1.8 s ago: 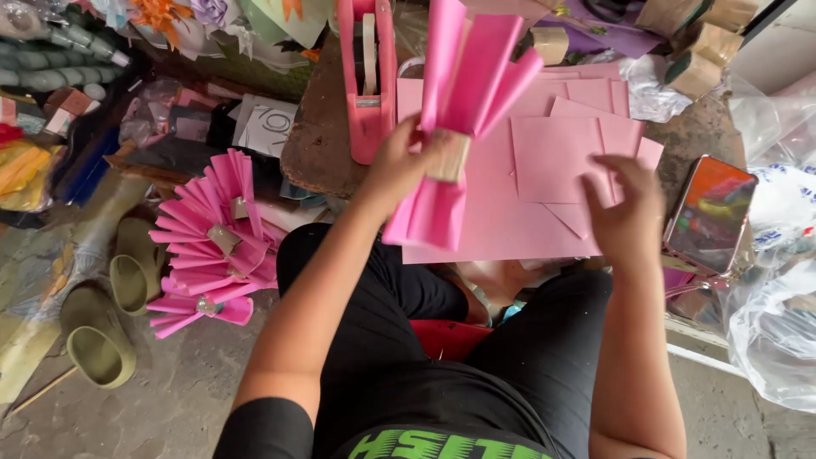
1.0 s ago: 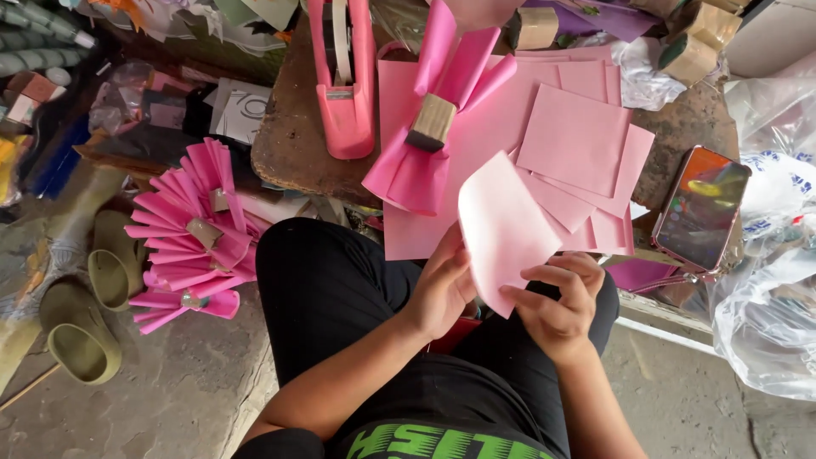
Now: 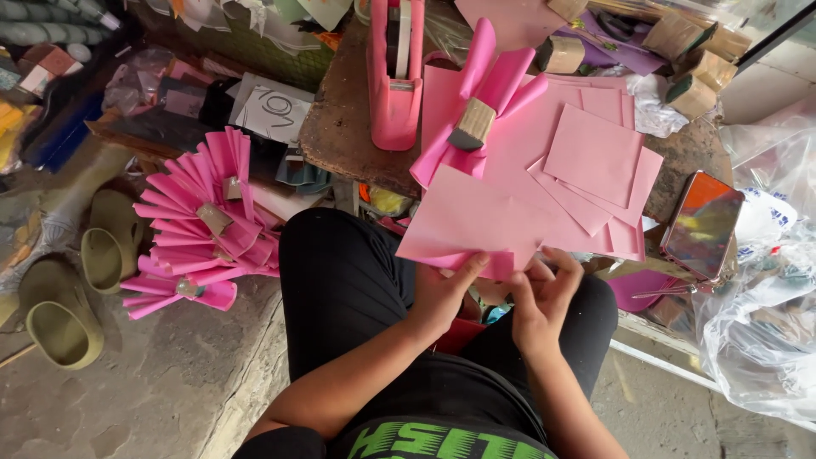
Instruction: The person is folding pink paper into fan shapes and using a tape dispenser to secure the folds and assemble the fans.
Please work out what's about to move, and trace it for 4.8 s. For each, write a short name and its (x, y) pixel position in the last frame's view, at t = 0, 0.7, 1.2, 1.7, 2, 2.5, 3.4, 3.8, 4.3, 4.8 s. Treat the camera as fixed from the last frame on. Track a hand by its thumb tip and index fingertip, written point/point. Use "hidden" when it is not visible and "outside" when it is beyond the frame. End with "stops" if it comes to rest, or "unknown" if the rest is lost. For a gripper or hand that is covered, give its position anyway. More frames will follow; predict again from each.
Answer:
pink paper fan with taped block: (477, 115) (477, 115) (477, 115) (477, 115) (477, 115) (477, 115) (501, 256) (500, 258) (495, 255) (496, 252)
pink paper square: (472, 227) (463, 240) (464, 241) (454, 228) (423, 244) (356, 220) (456, 213) stops
left hand: (492, 264)/(469, 238) (483, 274)/(465, 234) (478, 261)/(457, 236) (460, 269)/(453, 268) (415, 286)/(405, 291) (370, 257)/(364, 265) (474, 257)/(465, 265) (468, 264)/(466, 268) (469, 258)/(468, 262) (469, 265)/(469, 257)
right hand: (516, 272)/(545, 254) (491, 280)/(494, 270) (486, 270)/(521, 245) (459, 271)/(469, 268) (409, 268)/(431, 236) (490, 114)/(509, 131) (496, 280)/(500, 257) (491, 280)/(503, 259) (484, 272)/(498, 256) (486, 271)/(502, 255)

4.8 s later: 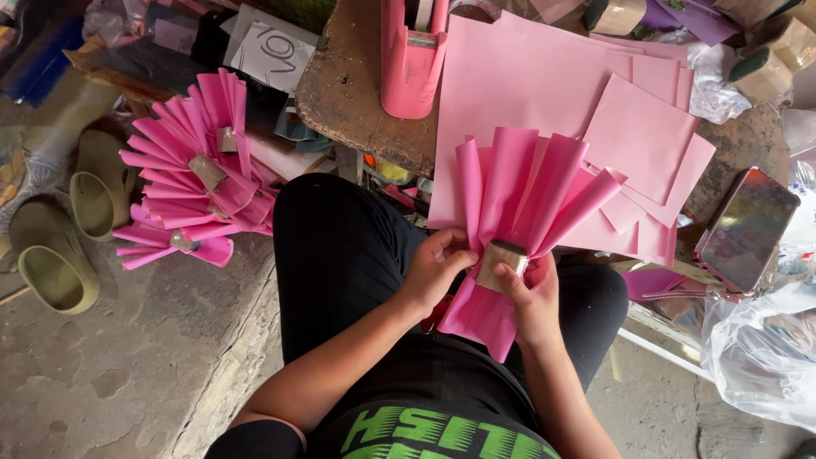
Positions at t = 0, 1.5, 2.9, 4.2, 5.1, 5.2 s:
pink paper square: (472, 191) (465, 191) (474, 188) (455, 195) (466, 197) (477, 198)
left hand: (476, 253)/(477, 244) (480, 261)/(472, 250) (477, 256)/(471, 242) (479, 275)/(473, 259) (478, 295)/(461, 273) (473, 299)/(462, 275)
right hand: (495, 262)/(513, 244) (486, 271)/(511, 241) (478, 268)/(508, 236) (478, 273)/(508, 241) (482, 301)/(503, 258) (578, 297)/(529, 238)

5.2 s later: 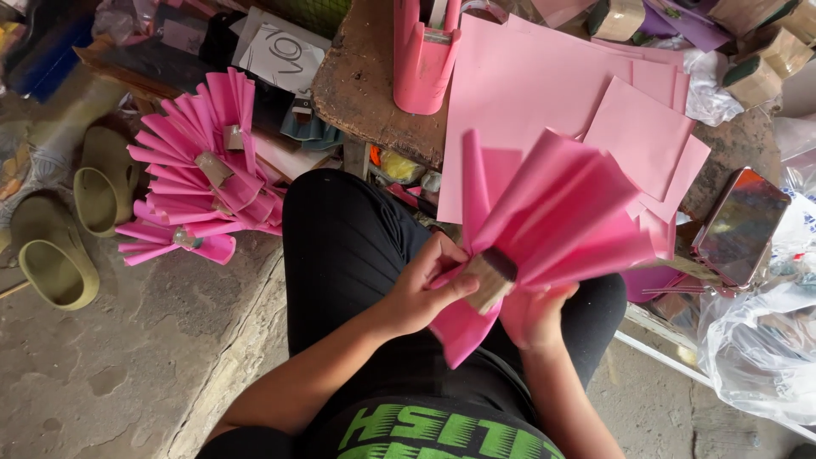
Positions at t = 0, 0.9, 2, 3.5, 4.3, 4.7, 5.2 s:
pink paper fan with taped block: (513, 242) (497, 225) (497, 229) (530, 231) (503, 231) stops
pink paper square: (482, 186) (462, 196) (459, 190) (496, 178) (475, 184) (478, 188) (455, 210)
left hand: (478, 283)/(467, 262) (460, 274)/(439, 259) (457, 260)/(440, 246) (490, 242)/(485, 242) (474, 249)/(470, 247) (473, 252)/(470, 251) (477, 260)/(466, 247)
right hand: (577, 284)/(530, 229) (494, 308)/(483, 241) (471, 273)/(471, 258) (495, 267)/(509, 247) (475, 266)/(490, 242) (478, 267)/(493, 243) (480, 288)/(494, 258)

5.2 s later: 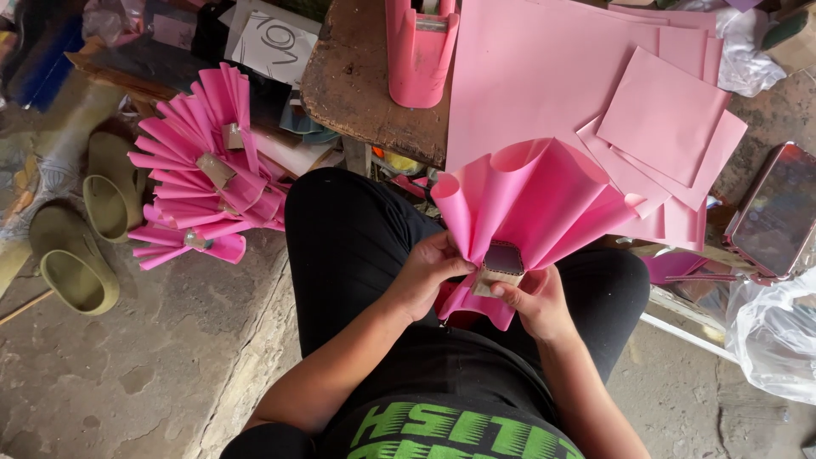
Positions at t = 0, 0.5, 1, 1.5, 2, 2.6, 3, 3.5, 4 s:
pink paper fan with taped block: (513, 229) (522, 220) (528, 226) (523, 227) (508, 216) (476, 204) (491, 210) (526, 179) (543, 181)
pink paper square: (456, 212) (469, 189) (489, 181) (484, 186) hidden hidden hidden (546, 110) (570, 96)
left hand: (482, 264)/(470, 251) (488, 263)/(481, 252) (494, 276)/(485, 255) (490, 297)/(475, 267) (472, 278)/(454, 251) (450, 222)/(448, 197) (458, 223)/(459, 199) (465, 214)/(457, 193) (491, 222)/(482, 190)
right hand: (488, 290)/(501, 257) (493, 272)/(508, 239) (491, 272)/(510, 239) (489, 280)/(503, 243) (475, 267)/(488, 232) (493, 143)/(502, 179) outside/(449, 11) (511, 305)/(500, 320) (534, 260)/(525, 267)

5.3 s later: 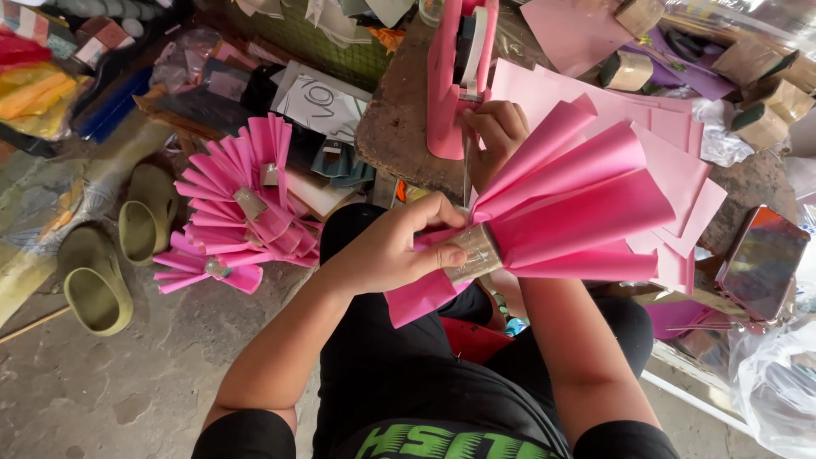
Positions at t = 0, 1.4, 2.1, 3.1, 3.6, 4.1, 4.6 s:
pink paper fan with taped block: (523, 227) (537, 282) (523, 273) (556, 251) (568, 267) (549, 255) (476, 284)
pink paper square: (535, 150) (543, 188) (539, 185) hidden hidden (502, 203) (408, 246)
left hand: (467, 261)/(464, 228) (460, 302)/(467, 271) (462, 290)/(464, 256) (513, 283)/(510, 266) (524, 289)/(520, 292) (510, 313)/(491, 282) (447, 232)/(416, 197)
right hand: (461, 112)/(461, 117) (496, 280)/(505, 279) (501, 282)/(513, 282) (518, 302)/(521, 299) (515, 331)/(524, 312) (519, 322)/(536, 291) (474, 343)/(493, 305)

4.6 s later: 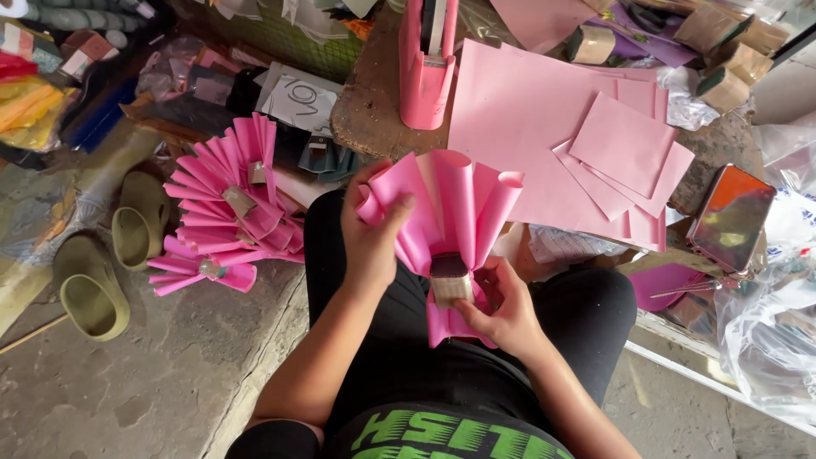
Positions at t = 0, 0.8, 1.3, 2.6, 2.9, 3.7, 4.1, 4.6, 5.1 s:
pink paper fan with taped block: (449, 245) (508, 116) (500, 90) stops
pink paper square: (383, 214) (482, 46) (470, 29) stops
pink paper square: (622, 144) (622, 144) (622, 144) (625, 138) (568, 172) (578, 180) (565, 182) (543, 196) (536, 207)
left hand: (415, 192)/(385, 163) (521, 117)/(486, 89) (542, 115)/(523, 48) (596, 213)/(581, 172) (561, 203)/(561, 185) (586, 219)/(588, 211) (583, 222)/(580, 229) (572, 241)/(563, 220) (560, 228)/(562, 210)
right hand: (452, 305)/(470, 269) (598, 177)/(601, 164) (588, 184)/(594, 175) (614, 188)/(610, 203) (594, 240)/(611, 216) (620, 232)/(619, 230) (593, 242)/(635, 231) (564, 245)/(584, 232) (545, 245)/(569, 253)

